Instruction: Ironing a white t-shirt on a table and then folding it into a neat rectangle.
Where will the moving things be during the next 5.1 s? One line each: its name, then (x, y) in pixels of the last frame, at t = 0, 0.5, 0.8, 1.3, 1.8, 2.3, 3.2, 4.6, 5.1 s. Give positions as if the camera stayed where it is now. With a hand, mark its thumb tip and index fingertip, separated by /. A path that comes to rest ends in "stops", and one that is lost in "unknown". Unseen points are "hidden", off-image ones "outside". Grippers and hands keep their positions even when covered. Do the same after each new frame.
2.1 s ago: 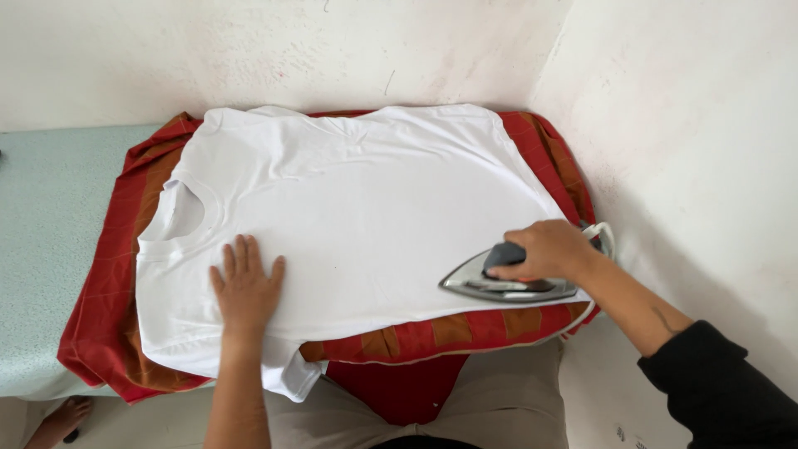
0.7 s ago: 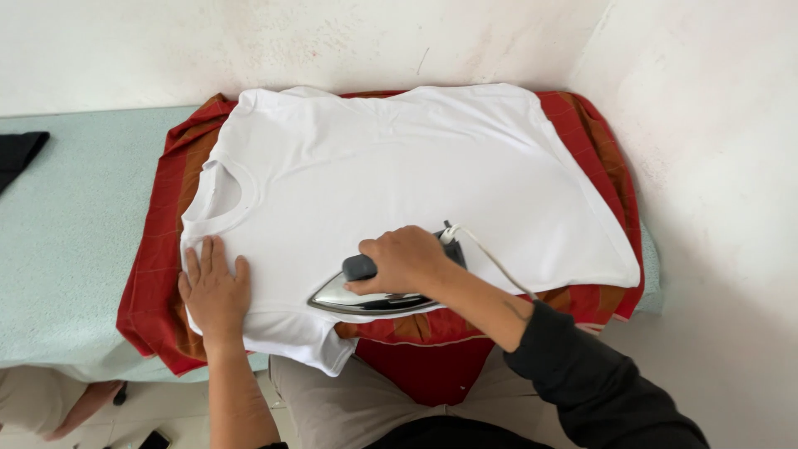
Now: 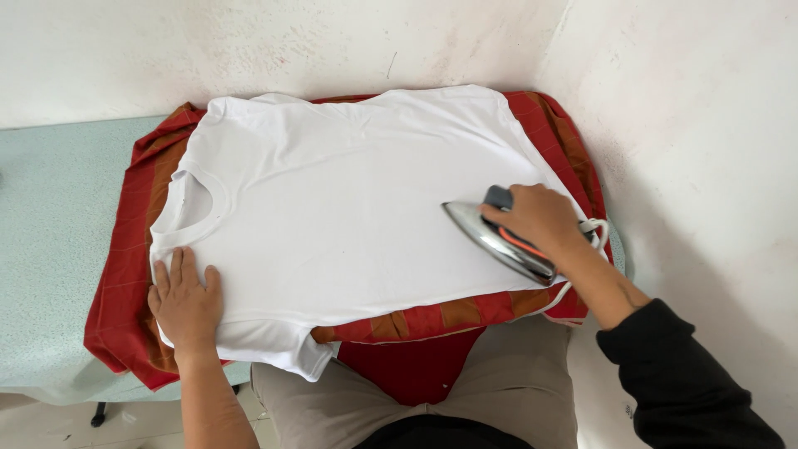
grey and chrome clothes iron: (516, 237) (498, 229) (514, 199) (523, 202) (522, 247) (535, 248) (531, 254) (548, 248) (521, 267)
right hand: (478, 213)/(510, 213) (472, 219)/(498, 205) (485, 167)/(515, 170) (496, 167)/(532, 179) (500, 237)/(540, 227) (511, 239)/(552, 232) (509, 248)/(549, 237) (528, 248)/(570, 232) (499, 269)/(536, 249)

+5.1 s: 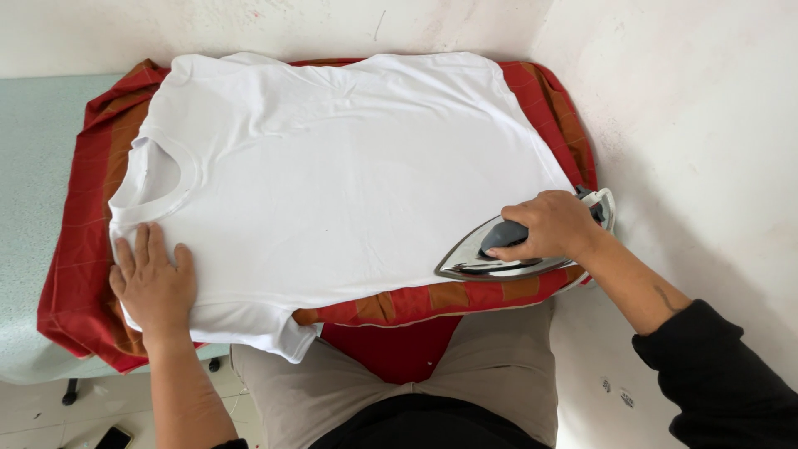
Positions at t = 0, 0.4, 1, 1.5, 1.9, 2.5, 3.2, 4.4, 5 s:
grey and chrome clothes iron: (514, 249) (477, 257) (475, 231) (444, 255) (403, 263) (347, 273) (432, 233) (510, 151) (513, 230)
left hand: (175, 247)/(150, 225) (176, 248)/(150, 227) (298, 319)/(298, 301) (259, 319)/(285, 316) (279, 318)/(287, 317) (172, 334)/(159, 340) (139, 307)/(108, 304) (253, 201)/(223, 185) (253, 202)/(223, 189)
right hand: (491, 251)/(530, 231) (452, 266)/(489, 242) (452, 227)/(480, 211) (419, 257)/(456, 237) (377, 273)/(403, 248) (314, 283)/(335, 254) (398, 227)/(429, 210) (491, 105)/(525, 112) (491, 209)/(514, 200)

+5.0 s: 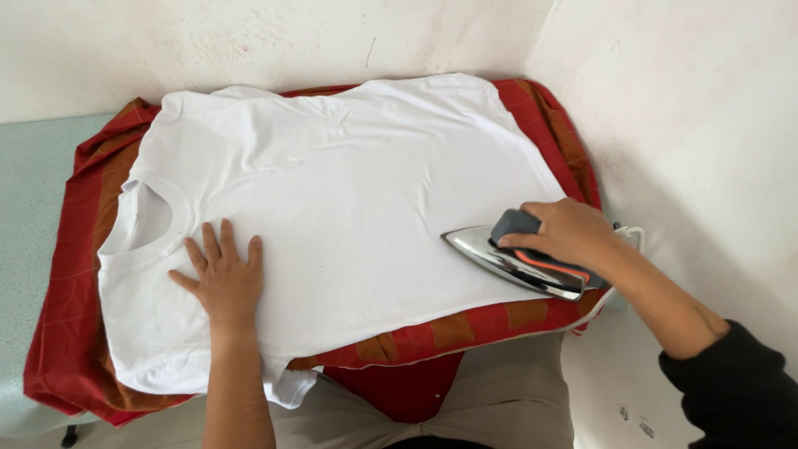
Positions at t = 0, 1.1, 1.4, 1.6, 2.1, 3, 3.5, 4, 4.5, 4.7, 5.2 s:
grey and chrome clothes iron: (524, 256) (616, 146) (603, 152) stops
white t-shirt: (330, 224) (330, 224) (330, 224) (348, 222) (342, 226) (352, 297) (348, 266) (349, 263) (351, 256) (349, 250) (346, 256)
left hand: (253, 238)/(222, 225) (166, 291)/(118, 290) (142, 324)/(90, 335) (146, 329)/(119, 345) (99, 341)/(124, 353) outside (158, 224)/(117, 212) (178, 171)/(154, 179) (153, 150)/(151, 161) (155, 148)/(150, 159) (168, 194)/(135, 203)
right hand: (500, 238)/(523, 225) (636, 165)/(646, 160) (575, 214)/(601, 202) (549, 238)/(582, 212) (567, 209)/(567, 221) (609, 327)/(616, 332) (477, 157)/(490, 130) (493, 118)/(507, 124) (517, 99)/(516, 104) (511, 95)/(508, 98) (494, 103)/(509, 92)

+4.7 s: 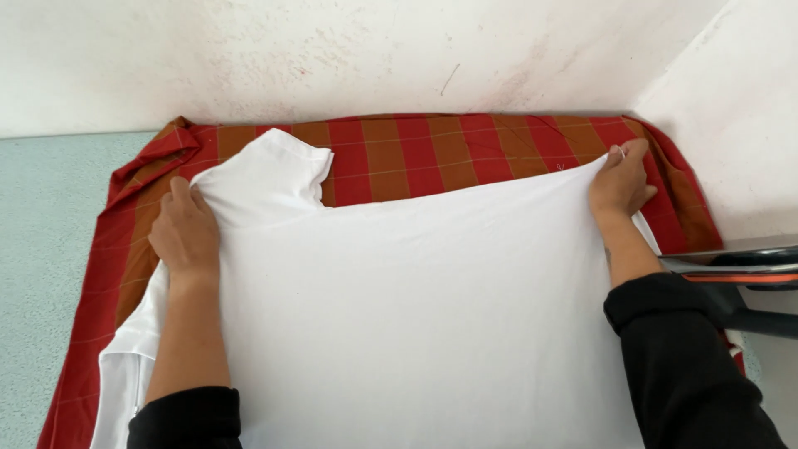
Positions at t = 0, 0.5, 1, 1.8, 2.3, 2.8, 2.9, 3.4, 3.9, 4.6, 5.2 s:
grey and chrome clothes iron: (738, 281) (738, 281) (773, 280) (562, 410) (599, 287) (617, 220) (619, 219) (626, 221) (635, 223) (515, 281) (483, 237)
white t-shirt: (399, 322) (396, 331) (392, 331) (391, 350) stops
left hand: (192, 188)/(186, 199) (202, 255)/(166, 258) (140, 264)/(132, 285) (245, 280)/(215, 259) (223, 281)/(191, 255) (220, 280)/(188, 256) (219, 282)/(187, 257) (221, 278)/(191, 258) (218, 277)/(190, 257) (220, 276)/(192, 258) (278, 262)/(278, 227)
right hand: (622, 153)/(619, 156) (595, 158)/(619, 146) outside outside/(557, 389) (577, 278)/(627, 266) (593, 189)/(640, 197) (591, 193)/(637, 201) (606, 180)/(651, 186) (619, 180)/(665, 187) (486, 297)/(509, 254) (444, 235)/(477, 213)

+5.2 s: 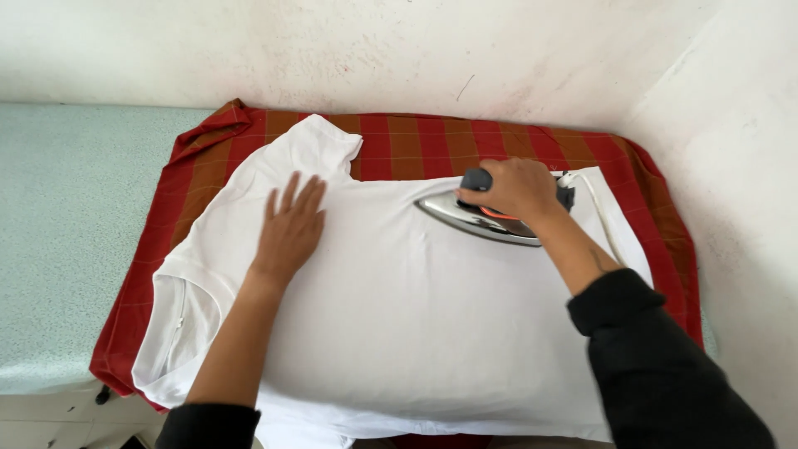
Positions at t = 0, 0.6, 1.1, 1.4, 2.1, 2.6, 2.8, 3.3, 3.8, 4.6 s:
grey and chrome clothes iron: (489, 212) (454, 205) (412, 208) (394, 208) (303, 211) (298, 202) (296, 208) (295, 248) (313, 255) (545, 228)
white t-shirt: (401, 299) (399, 287) (379, 288) (387, 289) (375, 278) (370, 290) (370, 301) (370, 311) (378, 315) (390, 308)
left hand: (318, 210)/(320, 181) (342, 180)/(348, 177) (284, 172)/(268, 154) (243, 191)/(230, 191) (225, 204)/(217, 205) (219, 218)/(204, 217) (200, 248)/(188, 251) (187, 254)/(178, 268) (188, 252)/(177, 263) (179, 250)/(167, 263)
right hand: (458, 196)/(486, 183) (425, 190)/(453, 180) (379, 190)/(410, 181) (361, 188)/(393, 182) (257, 192)/(295, 189) (250, 184)/(282, 179) (250, 194)/(281, 180) (253, 245)/(282, 220) (269, 247)/(299, 225) (517, 190)/(551, 193)

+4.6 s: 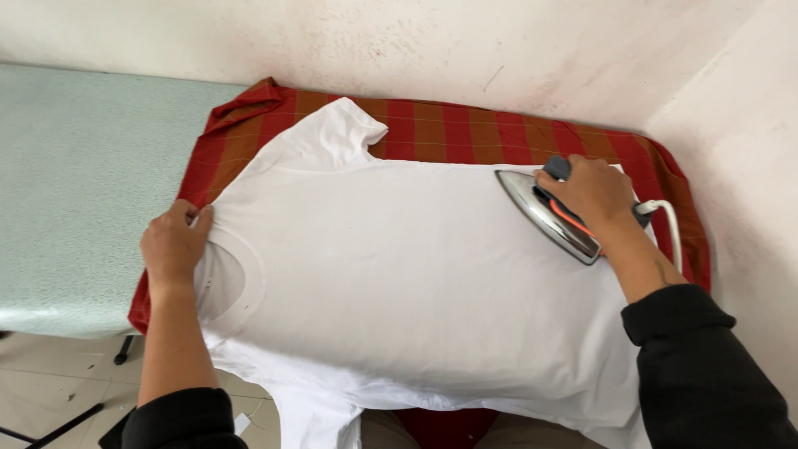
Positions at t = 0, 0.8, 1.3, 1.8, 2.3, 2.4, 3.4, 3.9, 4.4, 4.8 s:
grey and chrome clothes iron: (561, 212) (521, 314) (509, 206) (467, 300) (462, 204) (466, 195) (347, 219) (312, 213) (389, 227) (540, 230)
white t-shirt: (405, 277) (405, 277) (401, 278) (393, 279) (395, 280) (396, 281) (398, 283) (388, 279) (396, 282) (396, 276)
right hand: (536, 173)/(569, 179) (498, 312)/(532, 293) (480, 171)/(514, 180) (443, 301)/(476, 281) (427, 180)/(461, 174) (431, 166)/(469, 170) (311, 196)/(342, 193) (273, 185)/(302, 185) (362, 189)/(385, 180) (525, 182)/(559, 172)

